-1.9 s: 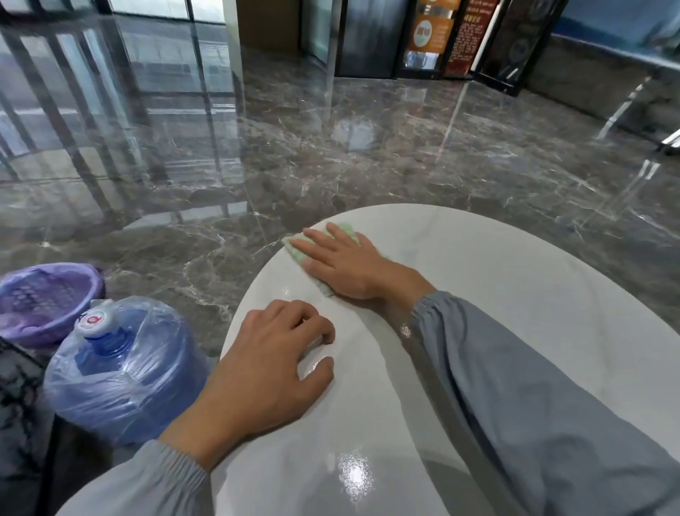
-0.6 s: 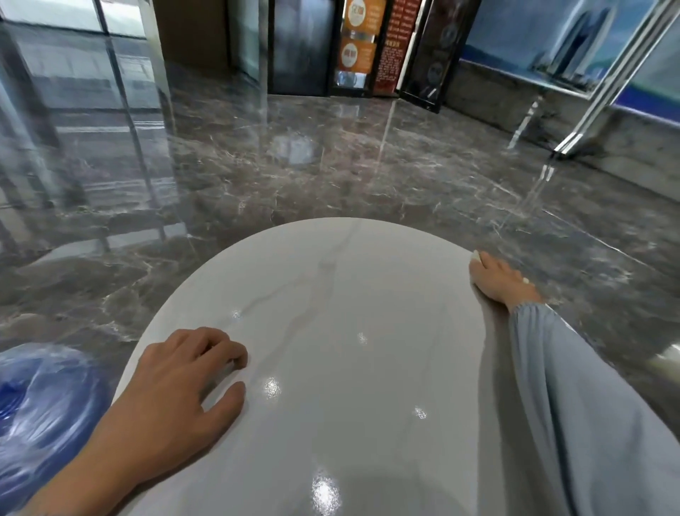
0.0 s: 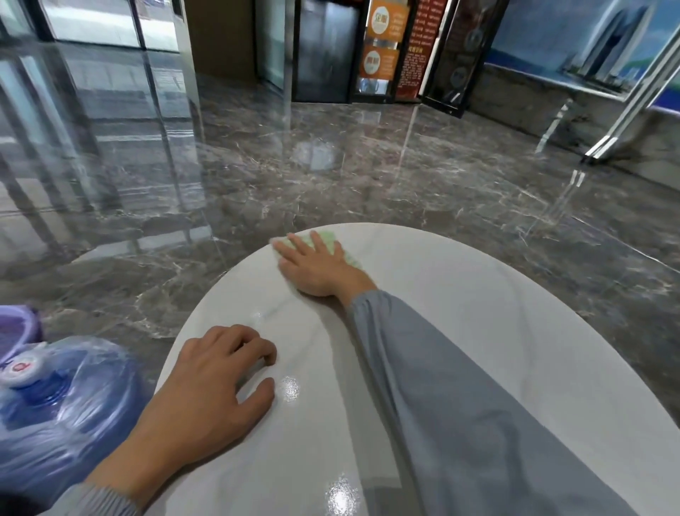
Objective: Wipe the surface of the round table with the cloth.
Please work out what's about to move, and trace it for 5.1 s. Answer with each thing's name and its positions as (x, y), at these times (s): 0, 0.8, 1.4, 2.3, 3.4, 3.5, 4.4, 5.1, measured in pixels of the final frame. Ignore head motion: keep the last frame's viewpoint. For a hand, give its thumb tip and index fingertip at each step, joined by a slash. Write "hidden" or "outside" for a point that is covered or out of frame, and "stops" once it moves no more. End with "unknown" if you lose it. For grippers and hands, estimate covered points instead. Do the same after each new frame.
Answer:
green striped cloth: (321, 251) (586, 330) (310, 290) (501, 342) (589, 422) (503, 408) (645, 492) outside
left hand: (269, 385)/(272, 365) (270, 386)/(272, 368) (260, 376)/(262, 375) (261, 383)/(262, 379) (260, 384)/(261, 381) (260, 383)/(260, 381) (254, 384)/(257, 383) (260, 419)/(267, 412)
right hand: (282, 260)/(277, 243) (561, 322)/(563, 308) (274, 301)/(270, 276) (469, 333)/(470, 308) (541, 405)/(539, 369) (455, 399)/(451, 358) (595, 471)/(594, 423) outside/(564, 460)

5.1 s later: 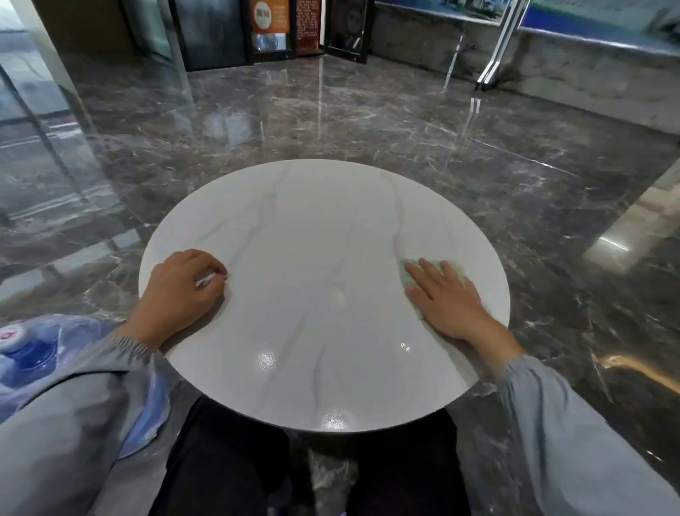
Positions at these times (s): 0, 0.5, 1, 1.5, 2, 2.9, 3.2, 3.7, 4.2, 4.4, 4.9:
green striped cloth: (436, 283) (333, 368) (467, 323) (361, 403) (442, 357) (269, 359) (225, 341) (237, 364) (208, 344) (192, 315) (196, 275)
left hand: (216, 279)/(221, 279) (230, 310)/(233, 310) (232, 312)/(234, 314) (233, 314)/(234, 314) (233, 311)/(234, 312) (308, 369)/(310, 330) (256, 344)/(258, 301) (265, 362)/(274, 322) (235, 349)/(246, 306) (218, 308)/(224, 276) (223, 273)/(223, 249)
right hand: (413, 286)/(410, 261) (296, 403)/(283, 359) (448, 330)/(440, 299) (333, 423)/(322, 380) (416, 365)/(405, 330) (328, 361)/(327, 340) (318, 366)/(323, 347) (319, 366)/(325, 350) (282, 316)/(282, 286) (273, 313)/(275, 297) (265, 316)/(269, 288)

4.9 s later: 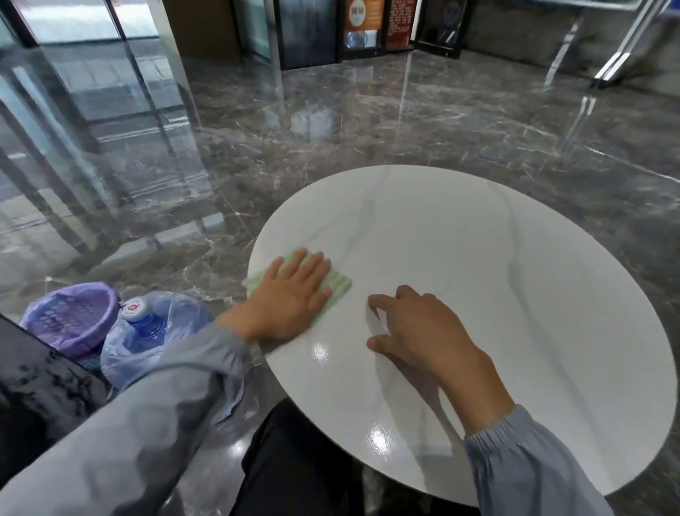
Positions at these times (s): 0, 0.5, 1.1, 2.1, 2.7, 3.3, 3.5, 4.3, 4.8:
green striped cloth: (301, 283) (298, 238) (304, 211) (285, 250) (291, 335) (394, 400) (413, 428) (423, 434) (458, 452)
left hand: (330, 286)/(326, 258) (321, 233)/(317, 214) (328, 205)/(321, 191) (305, 244)/(292, 230) (322, 343)/(300, 301) (455, 432)/(432, 366) (405, 376)/(390, 320) (339, 332)/(348, 326) (362, 360)/(363, 347)
right hand: (368, 339)/(373, 308) (368, 341)/(372, 310) (361, 331)/(362, 285) (360, 332)/(360, 276) (375, 326)/(369, 296) (460, 351)/(445, 327) (449, 371)/(439, 344) (397, 469)/(389, 413) (430, 495)/(421, 428)

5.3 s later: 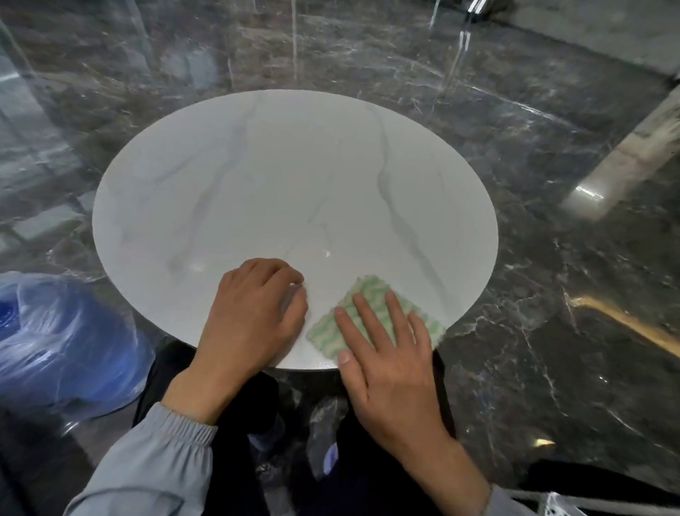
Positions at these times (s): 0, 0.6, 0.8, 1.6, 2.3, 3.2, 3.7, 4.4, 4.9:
green striped cloth: (374, 325) (443, 281) (452, 263) (354, 144) (387, 115) (367, 104) (215, 110) (392, 140) (332, 143)
left hand: (295, 294)/(295, 287) (344, 287)/(332, 267) (346, 290)/(335, 270) (333, 212)/(325, 204) (299, 176)/(292, 171) (261, 164)/(257, 177) (203, 185)/(204, 202) (227, 235)/(229, 240) (217, 243)/(215, 248)
right hand: (348, 350)/(343, 311) (437, 295)/(426, 266) (454, 269)/(438, 254) (341, 144)/(336, 130) (374, 111)/(377, 103) (355, 96)/(367, 102) (201, 118)/(198, 105) (377, 142)/(382, 130) (315, 147)/(316, 132)

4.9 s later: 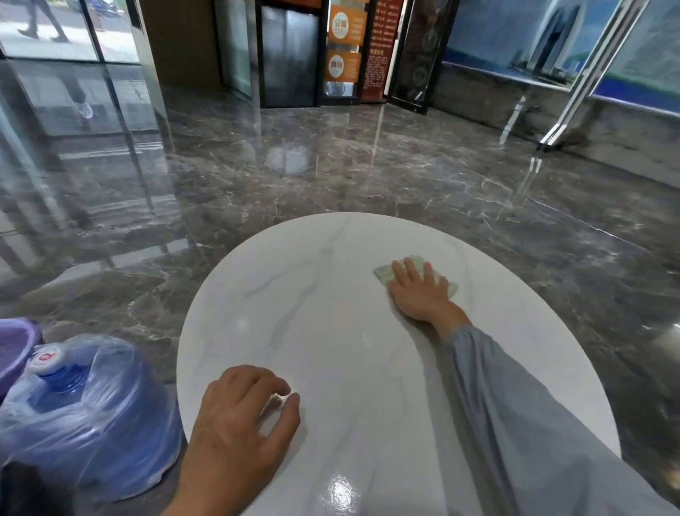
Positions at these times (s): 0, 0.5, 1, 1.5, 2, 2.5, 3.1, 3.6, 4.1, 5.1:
green striped cloth: (413, 279) (281, 302) (544, 342) (296, 325) (543, 354) (328, 337) (563, 380) (423, 474) (491, 506) outside
left hand: (289, 397)/(285, 398) (274, 407)/(276, 422) (278, 411)/(280, 425) (272, 405)/(271, 424) (273, 407)/(275, 426) (273, 407)/(273, 424) (278, 408)/(277, 429) (276, 409)/(279, 426) (283, 415)/(285, 432) (282, 404)/(280, 418)
right hand: (396, 281)/(398, 264) (267, 315)/(262, 291) (524, 340)/(527, 320) (274, 338)/(273, 310) (522, 350)/(525, 329) (305, 353)/(303, 323) (538, 374)/(542, 350) (410, 511)/(394, 443) outside/(451, 459) outside

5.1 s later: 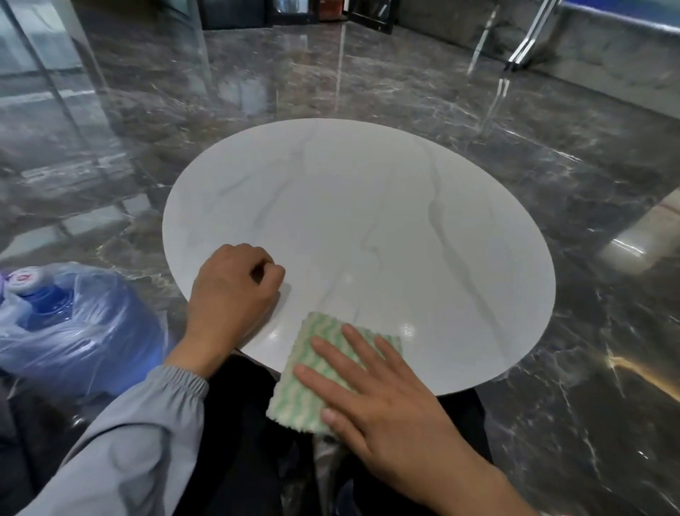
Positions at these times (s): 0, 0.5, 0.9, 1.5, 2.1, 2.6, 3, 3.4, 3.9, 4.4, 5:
green striped cloth: (327, 372) (339, 331) (339, 324) (244, 264) (227, 269) (277, 318) (208, 222) (287, 300) (277, 264) (259, 267) (247, 302)
left hand: (271, 265)/(271, 278) (269, 266)/(268, 280) (324, 287)/(326, 275) (278, 269)/(269, 236) (257, 271)/(255, 238) (307, 332)/(318, 286) (243, 223)/(241, 198) (314, 312)/(329, 272) (320, 275)/(322, 239) (285, 274)/(300, 243) (284, 321)/(300, 279)
right hand: (327, 409)/(307, 361) (340, 344)/(328, 297) (372, 301)/(372, 273) (369, 308)/(367, 287) (361, 309)/(361, 300) (360, 314)/(362, 296) (359, 320)/(364, 295) (357, 320)/(362, 293) (360, 318)/(365, 290) stops

